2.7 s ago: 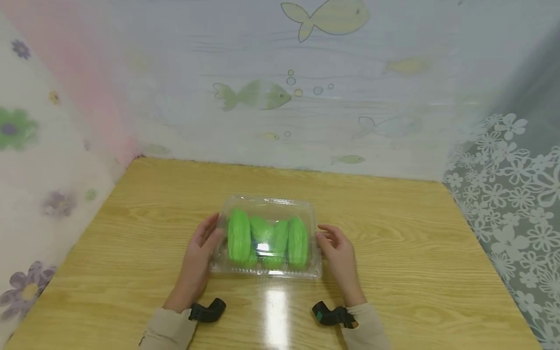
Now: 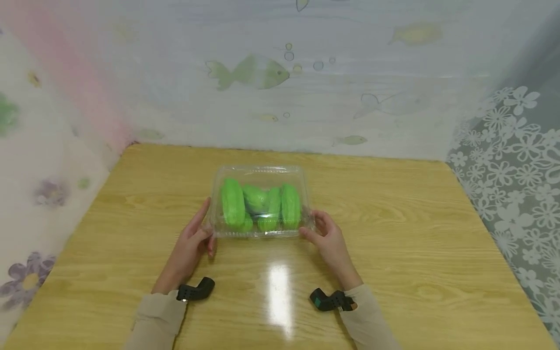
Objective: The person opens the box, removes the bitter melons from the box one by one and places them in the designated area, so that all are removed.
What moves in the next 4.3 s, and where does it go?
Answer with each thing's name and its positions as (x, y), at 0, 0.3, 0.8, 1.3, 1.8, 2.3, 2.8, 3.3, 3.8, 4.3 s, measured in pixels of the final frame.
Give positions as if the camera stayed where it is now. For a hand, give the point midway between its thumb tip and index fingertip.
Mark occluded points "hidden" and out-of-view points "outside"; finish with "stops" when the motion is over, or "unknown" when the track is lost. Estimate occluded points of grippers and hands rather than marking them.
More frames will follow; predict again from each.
clear plastic clamshell box: (261, 205) (261, 205) (260, 205) (260, 205) (260, 207) (261, 208) (263, 217) stops
left hand: (208, 215) (208, 215) (208, 214) (208, 214) (207, 216) (207, 219) (207, 230) (208, 231) (209, 227) (208, 226)
right hand: (302, 220) (301, 223) (302, 226) (302, 228) (303, 231) (310, 233) (317, 237) (318, 226) (319, 209) (311, 208)

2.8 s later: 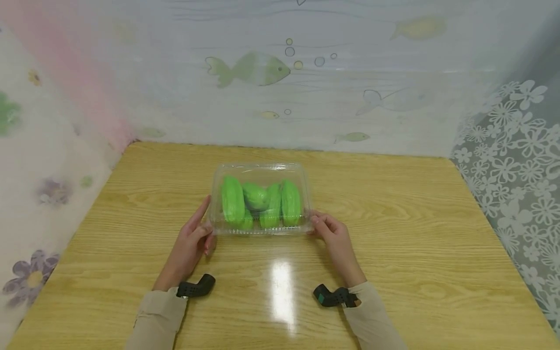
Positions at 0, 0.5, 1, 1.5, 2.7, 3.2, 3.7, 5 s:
clear plastic clamshell box: (262, 203) (264, 204) (263, 204) (265, 204) (267, 213) (268, 213) (266, 205) (267, 202)
left hand: (207, 213) (208, 214) (210, 210) (209, 209) (218, 222) (216, 222) (213, 211) (213, 207)
right hand: (312, 224) (314, 214) (315, 197) (308, 195) (307, 205) (307, 207) (302, 199) (302, 195)

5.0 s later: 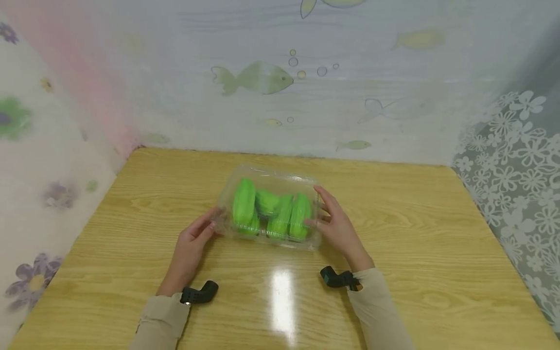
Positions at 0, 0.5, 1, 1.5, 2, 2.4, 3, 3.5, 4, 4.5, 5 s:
clear plastic clamshell box: (270, 210) (266, 219) (266, 226) (268, 230) (266, 230) (264, 226) stops
left hand: (214, 216) (213, 214) (214, 215) (222, 218) (222, 215) (221, 209) stops
right hand: (306, 203) (306, 203) (311, 198) (313, 192) (311, 188) (309, 189) (313, 173) (313, 174) (312, 177) (313, 179) (313, 182)

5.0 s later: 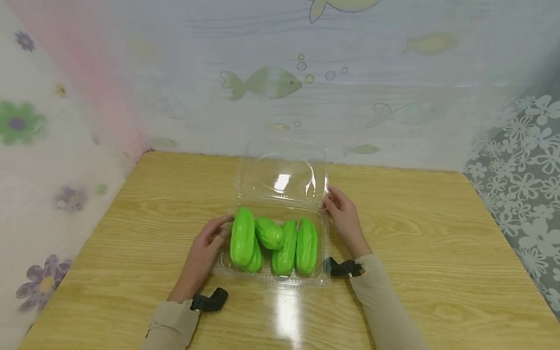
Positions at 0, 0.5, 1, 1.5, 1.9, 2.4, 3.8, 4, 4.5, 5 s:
right hand: (322, 193) (320, 192) (322, 193) (329, 194) (336, 194) (331, 191) (271, 223) (268, 225) (262, 235) (270, 228)

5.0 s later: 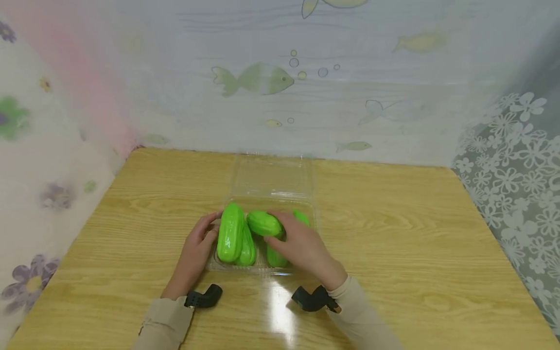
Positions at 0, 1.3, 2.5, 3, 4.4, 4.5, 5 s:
green bitter melon: (266, 225) (309, 206) (344, 197) (353, 197) (392, 200) (396, 199) (411, 205)
right hand: (264, 225) (311, 205) (347, 193) (353, 191) (394, 195) (399, 196) (416, 202)

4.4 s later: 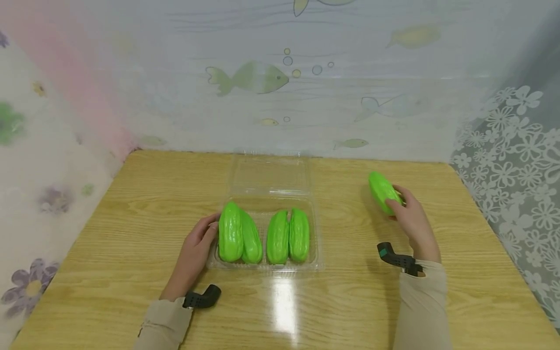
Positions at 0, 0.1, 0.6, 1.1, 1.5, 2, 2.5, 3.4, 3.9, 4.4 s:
green bitter melon: (385, 193) (389, 193) (404, 199) (405, 206) stops
right hand: (388, 189) (393, 190) (410, 196) (409, 202) (407, 204) (407, 204) (411, 204) (424, 193) (399, 185) (363, 184)

